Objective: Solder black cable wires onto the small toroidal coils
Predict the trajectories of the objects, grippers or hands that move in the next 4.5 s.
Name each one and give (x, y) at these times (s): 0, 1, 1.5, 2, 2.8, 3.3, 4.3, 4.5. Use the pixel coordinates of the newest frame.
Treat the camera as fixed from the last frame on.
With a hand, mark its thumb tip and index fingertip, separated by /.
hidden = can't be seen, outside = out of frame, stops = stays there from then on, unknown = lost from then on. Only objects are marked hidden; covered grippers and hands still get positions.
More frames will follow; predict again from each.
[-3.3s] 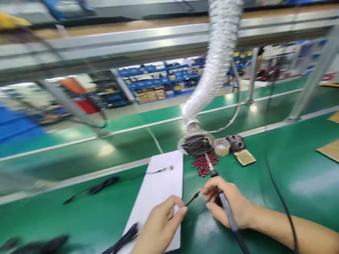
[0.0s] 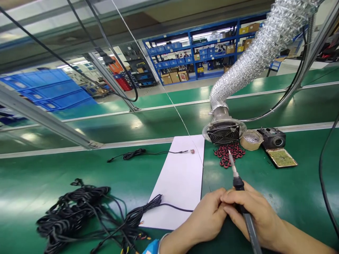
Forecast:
soldering iron: (244, 205) (246, 203) (292, 215) (289, 216) (288, 226) (291, 228) (288, 218) (263, 208)
bundled black cable: (144, 210) (150, 206) (152, 209) (154, 207) stops
left hand: (231, 201)/(229, 209) (230, 194)/(226, 205) (230, 196)/(232, 203) (231, 195)/(232, 203) (231, 196)/(232, 204) (231, 196)/(232, 204) (230, 195)/(232, 205) (232, 195)/(231, 208)
right hand: (233, 204)/(226, 202) (239, 199)/(227, 196) (273, 209)/(263, 197) (269, 209)/(261, 203) (267, 218)/(256, 207) (272, 223)/(259, 209) (270, 210)/(259, 194) (248, 198)/(238, 193)

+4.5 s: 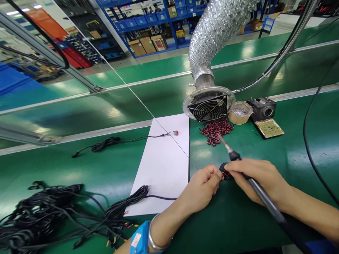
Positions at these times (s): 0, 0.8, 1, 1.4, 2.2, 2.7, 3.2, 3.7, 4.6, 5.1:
soldering iron: (252, 181) (239, 186) (241, 188) (292, 204) (287, 208) (291, 208) (256, 184) (244, 189) (244, 193) (291, 187)
bundled black cable: (132, 199) (134, 200) (135, 200) (135, 202) (137, 202) (137, 202) (137, 202) (138, 202) (141, 201) (146, 200)
left hand: (220, 171)/(219, 183) (223, 173)/(223, 189) (224, 174)/(223, 186) (222, 178)/(224, 187) (224, 176)/(224, 189) (224, 177)/(225, 189) (221, 172)/(222, 184) (225, 176)/(223, 191) (228, 179)/(223, 184) (227, 172)/(225, 178)
right hand: (236, 173)/(226, 171) (229, 178)/(215, 176) (232, 179)/(219, 176) (273, 198)/(259, 182) (269, 204)/(254, 196) (275, 204)/(259, 196) (239, 176)/(230, 174) (231, 179)/(221, 181) (235, 181)/(222, 182) (271, 183)/(261, 173)

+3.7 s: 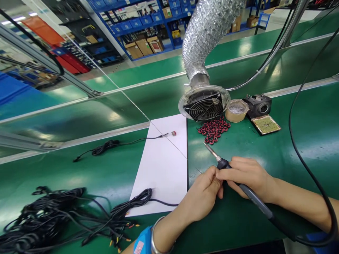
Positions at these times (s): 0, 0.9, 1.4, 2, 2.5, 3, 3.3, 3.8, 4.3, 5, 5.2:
soldering iron: (241, 185) (241, 189) (286, 181) (283, 182) (287, 186) (284, 189) (286, 190) (286, 190) (287, 188) (278, 143) (272, 126)
bundled black cable: (136, 202) (139, 201) (144, 200) (146, 200) (147, 199) (147, 199) (146, 199) (147, 199) (145, 200) (140, 202) (139, 202)
left hand: (222, 173)/(221, 189) (226, 176)/(221, 182) (225, 170)/(223, 176) (226, 169)/(223, 176) (227, 169)/(223, 177) (227, 168)/(223, 177) (226, 168)/(223, 177) (225, 168)/(222, 177) (225, 168)/(222, 175) (228, 176)/(223, 183) (231, 179)/(223, 181)
right hand: (228, 176)/(218, 179) (232, 178)/(219, 179) (267, 179)/(257, 168) (264, 180)/(253, 175) (268, 184)/(257, 177) (265, 186)/(253, 179) (268, 187)/(255, 177) (268, 188)/(256, 178) (269, 184)/(259, 176) (258, 138)/(254, 129) (256, 121)/(254, 111)

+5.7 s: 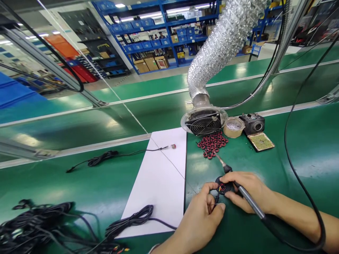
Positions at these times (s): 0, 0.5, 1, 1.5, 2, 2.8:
soldering iron: (241, 189) (245, 182) (250, 183) (247, 194) (247, 187) (246, 191)
small red and black toroidal coil: (222, 187) (233, 188) (233, 194) (235, 196) (237, 197) (240, 194)
left hand: (223, 203)/(221, 190) (221, 196)/(221, 192) (223, 198)/(228, 198) (227, 207)/(232, 207) (225, 204)/(229, 202) (225, 205)/(230, 202)
right hand: (231, 191)/(223, 184) (233, 193)/(228, 178) (231, 190)/(231, 181) (237, 202)/(225, 193) (236, 202)/(226, 185) (235, 201)/(224, 185)

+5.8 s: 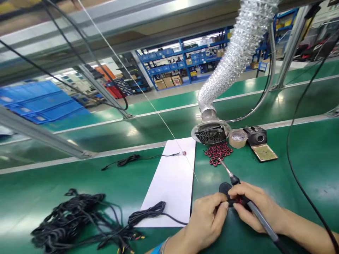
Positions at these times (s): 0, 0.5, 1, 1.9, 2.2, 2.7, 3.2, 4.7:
soldering iron: (247, 200) (249, 200) (239, 176) (188, 155) (187, 153) (190, 162) (240, 158) (237, 194)
bundled black cable: (148, 212) (142, 216) (123, 193) (129, 161) (131, 161) (123, 163) (126, 162) (126, 162)
small red and black toroidal coil: (239, 200) hidden hidden hidden hidden (182, 154) stops
left hand: (225, 204)/(230, 209) (178, 198)/(184, 196) (112, 200)/(122, 189) (157, 154)/(160, 153) (175, 152)/(174, 152) (168, 156)/(171, 156) (207, 182)/(207, 187) (218, 203)/(224, 192)
right hand: (239, 204)/(230, 200) (240, 199)/(233, 200) (223, 179)/(219, 175) (178, 154)/(178, 150) (177, 152)/(179, 147) (183, 158)/(181, 157) (232, 151)/(236, 150) (227, 195)/(227, 193)

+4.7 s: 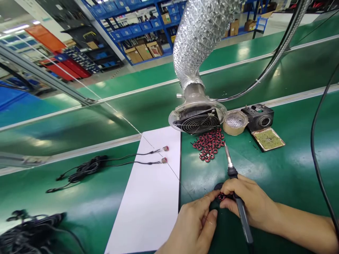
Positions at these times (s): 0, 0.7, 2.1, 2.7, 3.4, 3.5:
soldering iron: (238, 198) (241, 203) (244, 211) (242, 201) (237, 214) (236, 214)
small red and black toroidal coil: (221, 198) (223, 200) (221, 199) (222, 199) (215, 195) (212, 195)
left hand: (215, 211)/(221, 192) (219, 195)/(218, 203) (219, 193)/(216, 212) (225, 201)/(226, 209) (215, 196)/(217, 194) (214, 196)/(218, 194)
right hand: (226, 198)/(226, 199) (228, 194)/(222, 198) (236, 208)/(224, 212) (231, 194)/(225, 198) (228, 206)/(217, 207) (226, 207)/(215, 209)

